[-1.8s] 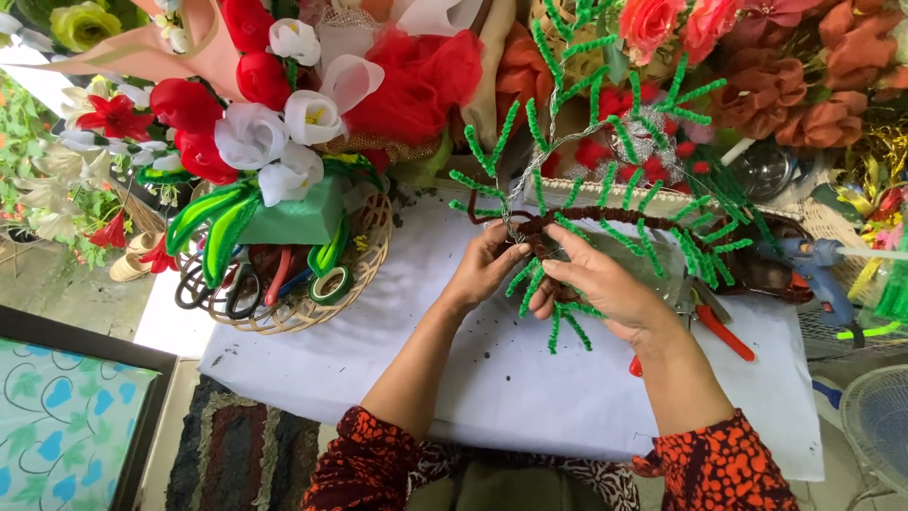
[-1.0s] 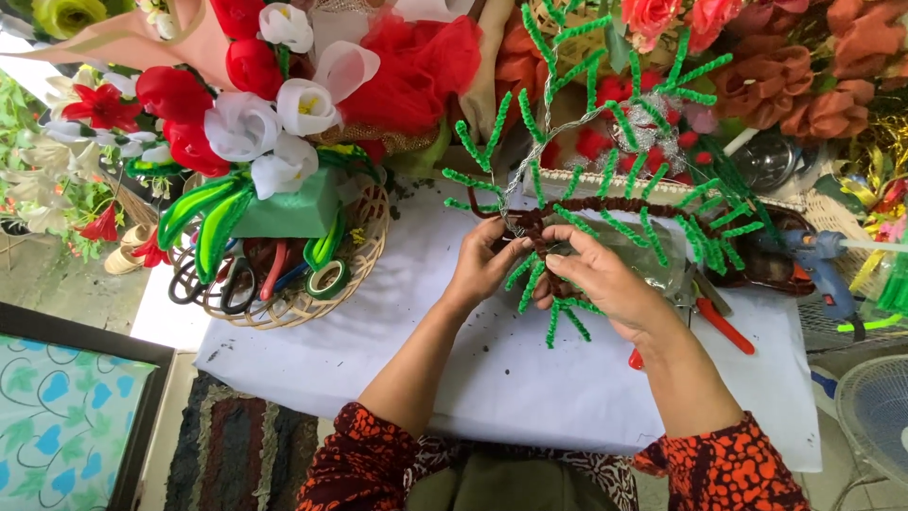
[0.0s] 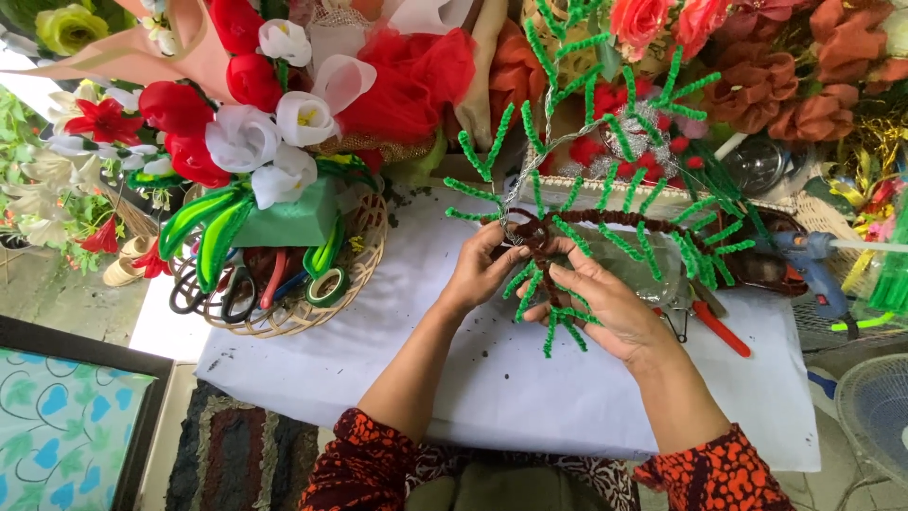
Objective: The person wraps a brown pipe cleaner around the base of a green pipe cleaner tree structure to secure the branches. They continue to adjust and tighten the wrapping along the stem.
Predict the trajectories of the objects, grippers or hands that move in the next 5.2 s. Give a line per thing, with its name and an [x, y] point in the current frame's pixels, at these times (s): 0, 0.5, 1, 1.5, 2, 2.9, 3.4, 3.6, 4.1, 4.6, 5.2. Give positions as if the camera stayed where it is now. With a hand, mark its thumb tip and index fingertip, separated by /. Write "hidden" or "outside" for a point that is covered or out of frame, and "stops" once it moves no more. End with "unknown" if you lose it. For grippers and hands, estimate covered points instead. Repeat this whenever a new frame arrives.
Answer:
brown pipe cleaner: [526, 224] [524, 223] [526, 223] [520, 221] [520, 220] [522, 221] [522, 221] [526, 219] [525, 223] [523, 228] [513, 240]
left hand: [526, 249]/[523, 234] [532, 249]/[530, 233] [529, 258]/[523, 239] [518, 252]/[521, 248] [518, 253]/[519, 261] [520, 249]/[521, 252] [519, 249]/[519, 253] [516, 249]/[521, 255] [511, 245]/[518, 250] [508, 245]/[516, 254] [499, 241]/[500, 240]
right hand: [551, 268]/[540, 246] [549, 280]/[540, 252] [551, 288]/[536, 259] [544, 286]/[528, 256] [544, 285]/[527, 257] [552, 280]/[535, 254] [552, 279]/[537, 248] [554, 280]/[538, 251] [555, 278]/[538, 249] [555, 277]/[538, 246] [550, 272]/[533, 246]

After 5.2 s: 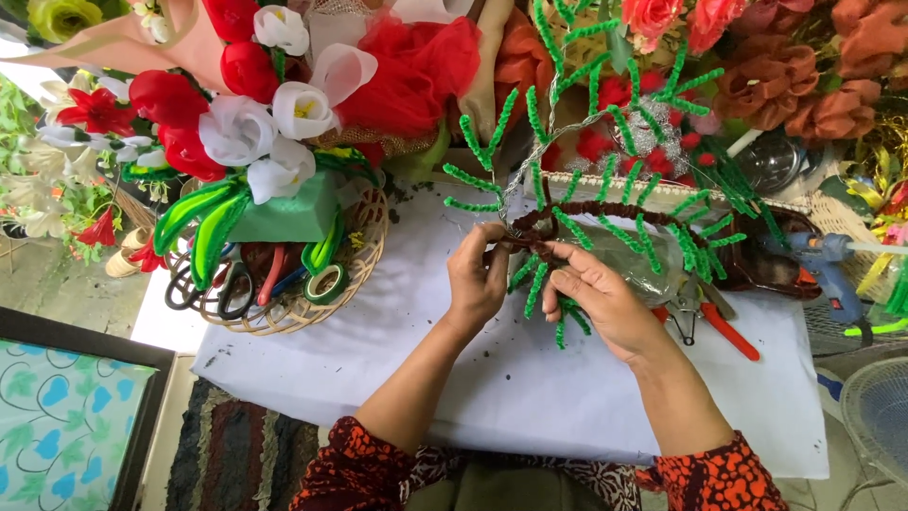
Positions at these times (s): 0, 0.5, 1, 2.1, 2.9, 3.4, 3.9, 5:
brown pipe cleaner: [518, 238] [510, 239] [516, 240] [508, 236] [496, 234] [501, 220] [518, 223] [530, 218]
left hand: [503, 239]/[504, 239] [490, 236]/[496, 235] [505, 241]/[510, 238] [472, 214]/[487, 222] [503, 229]/[505, 224] [510, 216]/[516, 213] [513, 213]/[509, 211] [529, 237]/[530, 225]

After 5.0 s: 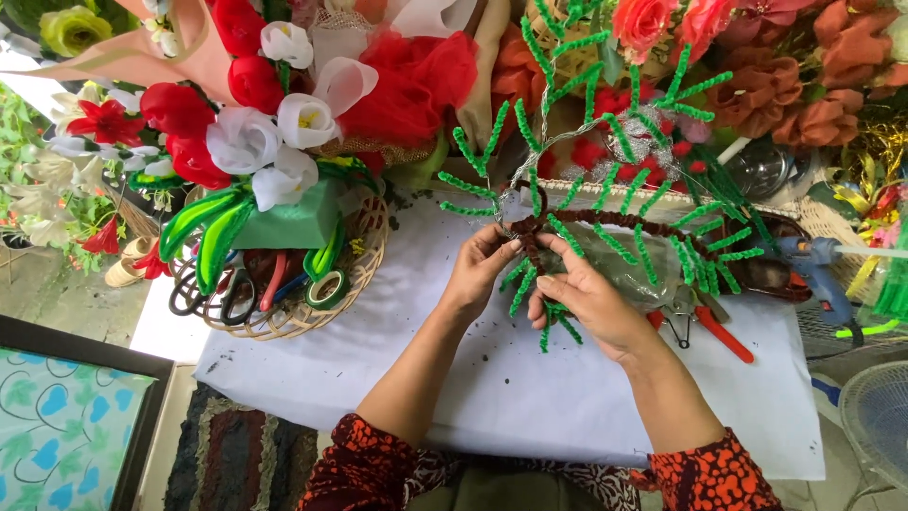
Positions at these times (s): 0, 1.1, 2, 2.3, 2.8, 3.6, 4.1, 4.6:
left hand: [526, 242]/[527, 231] [532, 244]/[530, 225] [520, 244]/[512, 242] [518, 248]/[523, 249] stops

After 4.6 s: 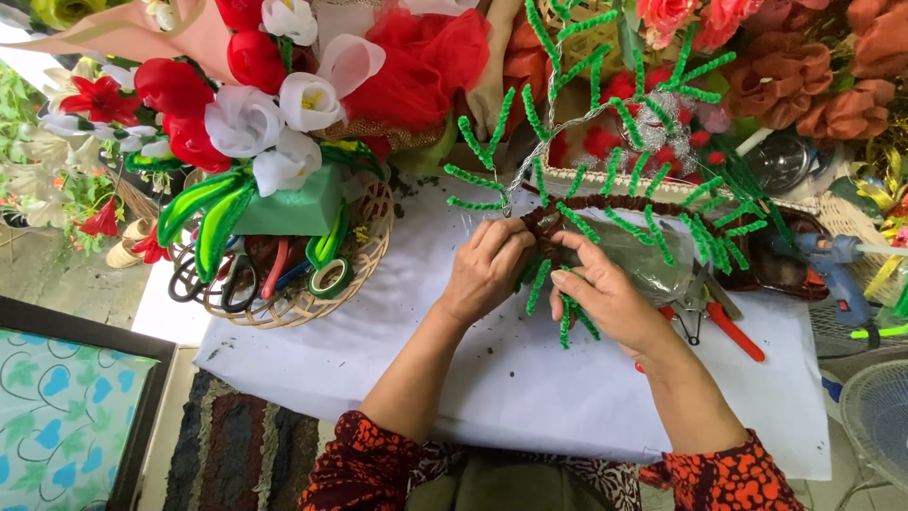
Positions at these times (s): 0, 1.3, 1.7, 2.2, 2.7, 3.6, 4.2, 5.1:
brown pipe cleaner: [541, 223] [546, 230] [539, 231] [538, 231] [525, 231] [517, 225] [513, 216] [510, 213]
left hand: [530, 239]/[532, 240] [528, 243]/[533, 237] [518, 238]/[517, 235] [515, 230]/[519, 228] [516, 227]/[516, 226] [505, 217]/[507, 221] [509, 216]/[513, 216] [514, 212]/[514, 212]

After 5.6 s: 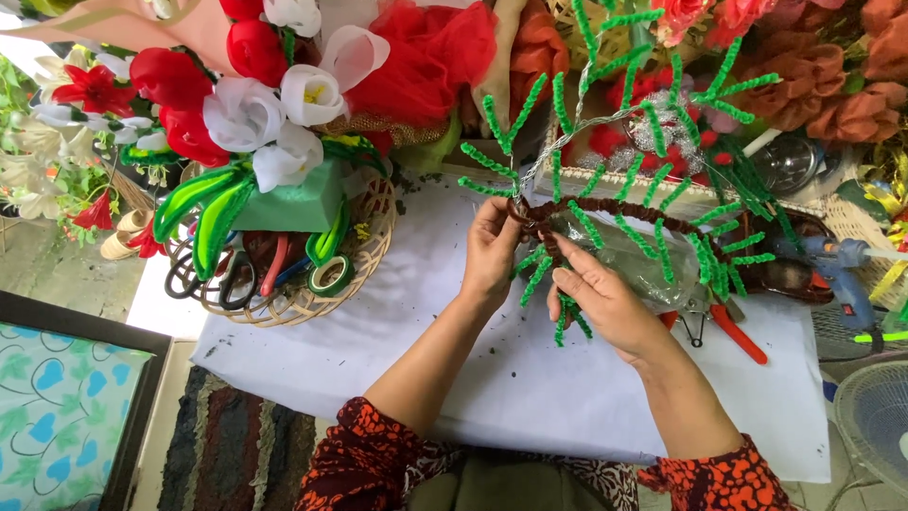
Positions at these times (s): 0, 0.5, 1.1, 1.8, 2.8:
brown pipe cleaner: [521, 214] [523, 212] [526, 216] [534, 221] [541, 213]
left hand: [524, 209]/[522, 212] [537, 225]/[533, 216] [529, 213]/[528, 215] [541, 211]/[533, 222] [555, 230]/[554, 206]

